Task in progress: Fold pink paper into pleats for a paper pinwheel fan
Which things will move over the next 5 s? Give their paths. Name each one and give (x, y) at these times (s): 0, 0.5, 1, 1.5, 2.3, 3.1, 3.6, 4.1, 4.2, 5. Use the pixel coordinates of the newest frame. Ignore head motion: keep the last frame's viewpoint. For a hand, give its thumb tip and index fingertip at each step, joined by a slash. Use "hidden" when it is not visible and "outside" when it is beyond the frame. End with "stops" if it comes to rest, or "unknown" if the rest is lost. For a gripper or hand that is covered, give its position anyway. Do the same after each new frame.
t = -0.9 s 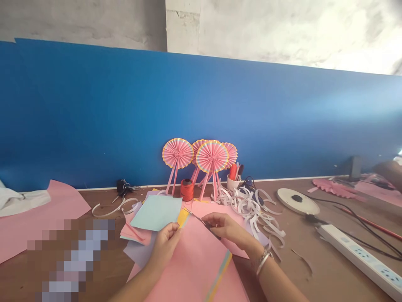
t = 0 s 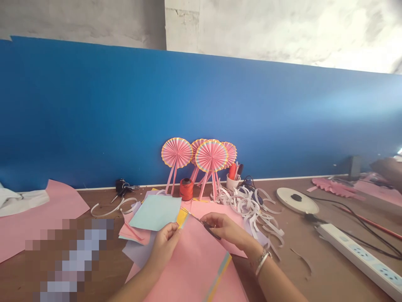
pink paper sheet with yellow and blue edge stripes: (187, 263) (187, 260) (189, 254) (184, 248) (192, 236) stops
black-handled scissors: (203, 223) (202, 220) (212, 217) (219, 226) stops
left hand: (183, 229)/(179, 237) (183, 228)/(178, 238) (178, 223)/(177, 230) (176, 215)/(174, 222) (159, 274)/(177, 258) (169, 266)/(169, 274) (164, 262)/(167, 268) (163, 268)/(190, 257) (166, 269)/(194, 263) (170, 264)/(178, 268)
right hand: (205, 232)/(199, 225) (202, 227)/(199, 222) (221, 223)/(215, 220) (213, 209)/(210, 210) (221, 256)/(213, 261) (220, 260)/(218, 269) (220, 257)/(221, 261) (220, 261)/(203, 257) (216, 263)/(198, 264) (214, 262)/(206, 266)

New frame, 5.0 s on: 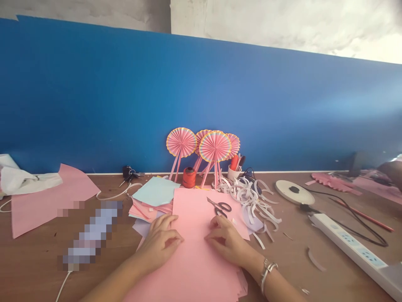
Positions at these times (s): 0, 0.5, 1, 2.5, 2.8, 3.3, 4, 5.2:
pink paper sheet with yellow and blue edge stripes: (193, 217) (193, 217) (192, 217) (198, 195) (200, 206) (202, 197) (194, 215) (193, 214)
left hand: (174, 240)/(181, 244) (167, 241)/(178, 242) (166, 237)/(180, 240) (190, 217)/(194, 222) (185, 214)/(197, 202) (184, 188)/(191, 191) (173, 237)/(179, 243) (174, 233)/(172, 239)
right hand: (213, 240)/(206, 243) (215, 238)/(207, 241) (214, 239)/(209, 243) (220, 233)/(213, 225) (213, 228)/(208, 219) (225, 192)/(218, 194) (216, 235)/(216, 242) (217, 232)/(223, 236)

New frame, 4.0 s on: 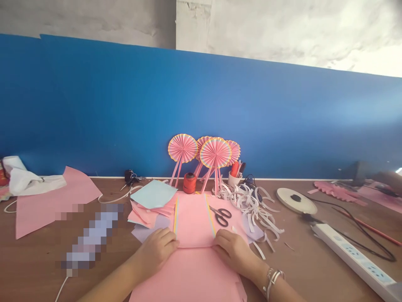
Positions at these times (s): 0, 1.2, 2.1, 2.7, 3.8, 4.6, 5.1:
left hand: (172, 243)/(178, 250) (173, 239)/(171, 245) (178, 255)/(190, 254) (170, 245)/(183, 244) (180, 245)/(189, 244) (177, 242)/(179, 248) (177, 237)/(176, 245)
right hand: (216, 243)/(215, 250) (217, 240)/(223, 244) (216, 245)/(207, 249) (222, 238)/(219, 244) (210, 236)/(208, 243) (219, 239)/(212, 246) (218, 236)/(217, 241)

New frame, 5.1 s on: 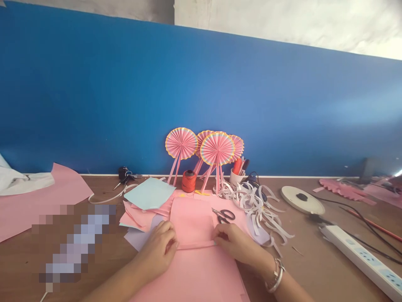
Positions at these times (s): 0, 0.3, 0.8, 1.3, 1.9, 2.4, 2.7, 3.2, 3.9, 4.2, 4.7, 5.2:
pink paper sheet with yellow and blue edge stripes: (193, 223) (193, 222) (193, 221) (193, 221) (192, 221) (191, 220) (195, 212) (177, 202) (188, 223) stops
left hand: (174, 241)/(173, 250) (174, 239)/(171, 248) (172, 239)/(171, 247) (172, 238)/(173, 246) (171, 246)/(196, 241) (162, 241)/(172, 251) (166, 235)/(173, 241) (168, 232)/(178, 226) (174, 245)/(177, 255) (170, 245)/(176, 252) (170, 240)/(175, 243) (170, 239)/(178, 245)
right hand: (220, 239)/(218, 245) (219, 240)/(223, 245) (219, 240)/(224, 245) (218, 241)/(223, 245) (217, 242)/(205, 242) (217, 246)/(215, 253) (220, 233)/(215, 236) (207, 255)/(197, 249) (213, 246)/(212, 256) (215, 247)/(210, 256) (215, 244)/(211, 247) (216, 245)/(210, 246)

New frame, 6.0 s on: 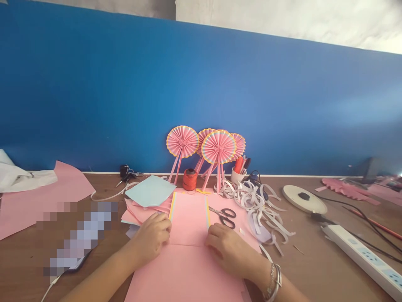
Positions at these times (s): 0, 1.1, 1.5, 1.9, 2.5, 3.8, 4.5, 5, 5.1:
pink paper sheet with yellow and blue edge stripes: (189, 221) (186, 216) (190, 220) (190, 219) (189, 219) (188, 219) (175, 222) (187, 225) (188, 224)
left hand: (156, 238)/(165, 249) (170, 235)/(186, 220) (176, 240)/(177, 250) (171, 236)/(176, 244) (171, 233)/(175, 240) (160, 231)/(176, 236) (177, 229)/(180, 242) (172, 240)/(190, 225) (174, 240)/(190, 228)
right hand: (218, 248)/(212, 255) (202, 251)/(192, 242) (214, 244)/(209, 249) (215, 238)/(209, 241) (213, 233)/(209, 237) (215, 240)/(210, 245) (205, 251)/(194, 246) (203, 246)/(195, 247) (205, 247)/(194, 245)

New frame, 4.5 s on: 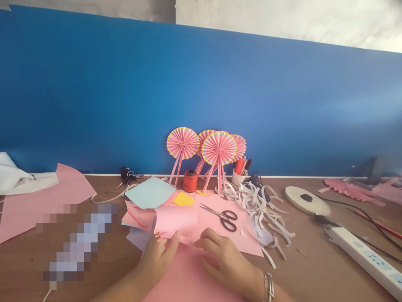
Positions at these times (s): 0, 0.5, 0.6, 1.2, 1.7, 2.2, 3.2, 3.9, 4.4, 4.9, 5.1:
pink paper sheet with yellow and blue edge stripes: (176, 224) (187, 227) (188, 227) (193, 222) (193, 221) (192, 221) (192, 221) (197, 215) (199, 216) (188, 216) (187, 217)
left hand: (178, 232)/(181, 245) (173, 243)/(191, 228) (175, 243)/(191, 230) (177, 243)/(179, 252) (174, 238)/(179, 243) (172, 232)/(177, 238) (172, 241)/(194, 239) (163, 230)/(172, 237) (186, 231)/(189, 235) (182, 232)/(192, 227) (185, 237)/(190, 237)
right hand: (206, 254)/(195, 248) (204, 249)/(196, 250) (205, 250)/(195, 248) (222, 245)/(215, 249) (220, 242)/(213, 242) (220, 240)/(215, 242) (216, 244)/(200, 240) (221, 241)/(210, 239) (198, 258)/(191, 267) (204, 235)/(193, 233) (204, 239)/(198, 241)

